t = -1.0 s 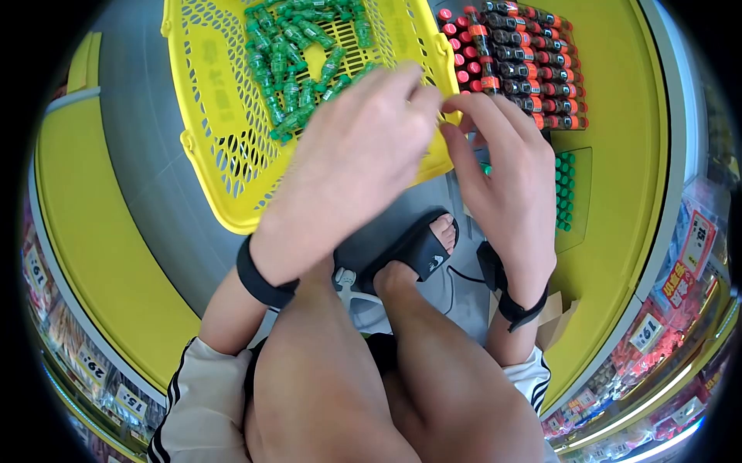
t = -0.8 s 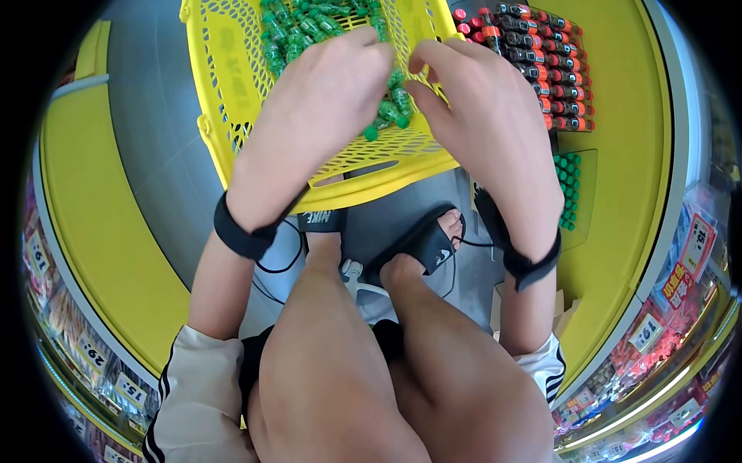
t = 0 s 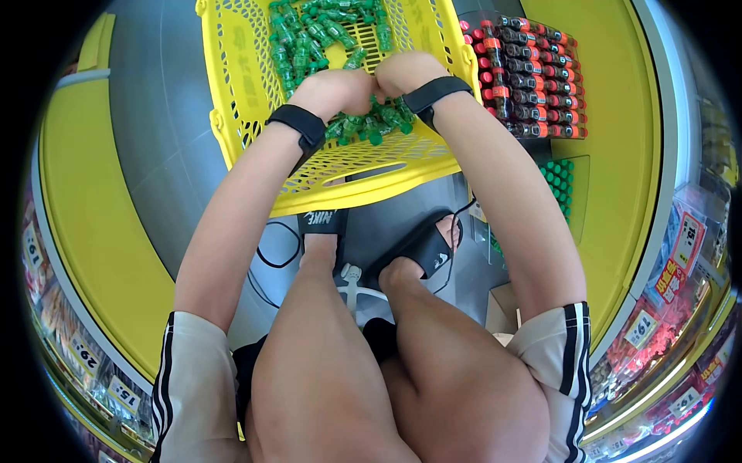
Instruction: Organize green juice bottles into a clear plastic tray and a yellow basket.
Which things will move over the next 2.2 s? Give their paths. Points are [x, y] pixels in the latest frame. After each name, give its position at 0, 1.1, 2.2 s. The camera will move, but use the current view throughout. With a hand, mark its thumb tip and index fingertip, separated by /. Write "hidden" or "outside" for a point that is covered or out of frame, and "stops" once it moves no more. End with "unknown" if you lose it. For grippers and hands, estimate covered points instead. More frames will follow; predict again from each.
bunch of small green bottles: [376, 118] [379, 118] [412, 109]
left hand: [355, 104]/[376, 99] [352, 115]/[366, 99] [394, 108]/[406, 70]
right hand: [387, 89]/[389, 88] [383, 104]/[377, 87] [412, 120]/[410, 88]

